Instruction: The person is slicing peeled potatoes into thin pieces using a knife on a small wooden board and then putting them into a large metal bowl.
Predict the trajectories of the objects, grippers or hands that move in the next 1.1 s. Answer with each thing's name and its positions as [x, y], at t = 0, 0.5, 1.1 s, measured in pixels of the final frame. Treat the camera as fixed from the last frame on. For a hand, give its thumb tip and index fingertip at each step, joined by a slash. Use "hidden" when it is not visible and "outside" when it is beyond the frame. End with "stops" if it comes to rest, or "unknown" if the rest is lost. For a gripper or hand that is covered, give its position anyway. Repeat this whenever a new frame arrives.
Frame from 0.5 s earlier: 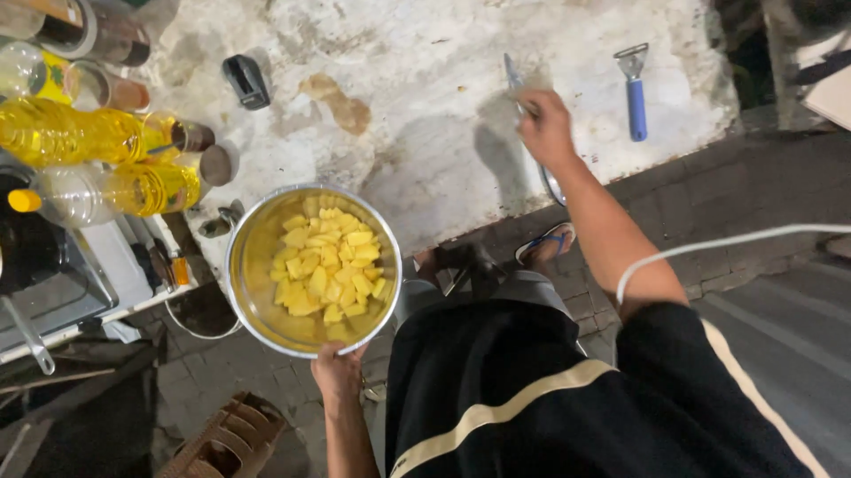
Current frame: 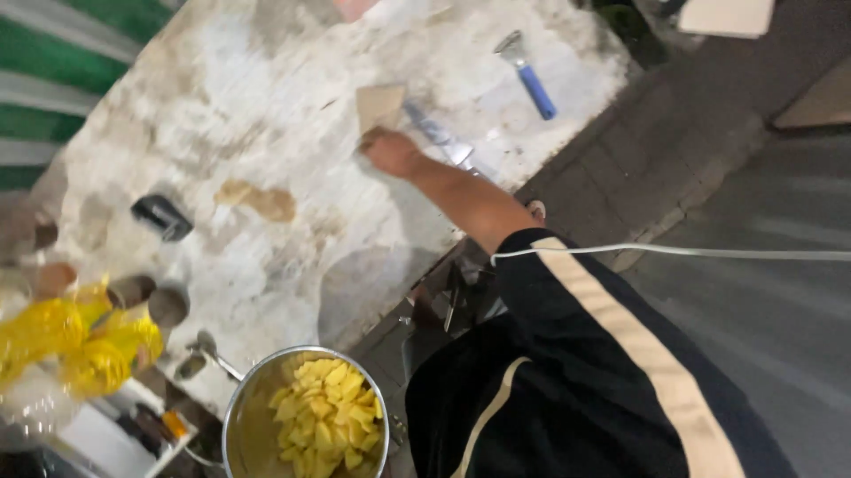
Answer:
large metal bowl of sliced potatoes: [318, 350] [343, 314] [573, 172]
small wooden board: [380, 110] [568, 225] [738, 175]
right hand: [368, 155]/[363, 151] [600, 227]/[587, 206] [746, 169]/[729, 175]

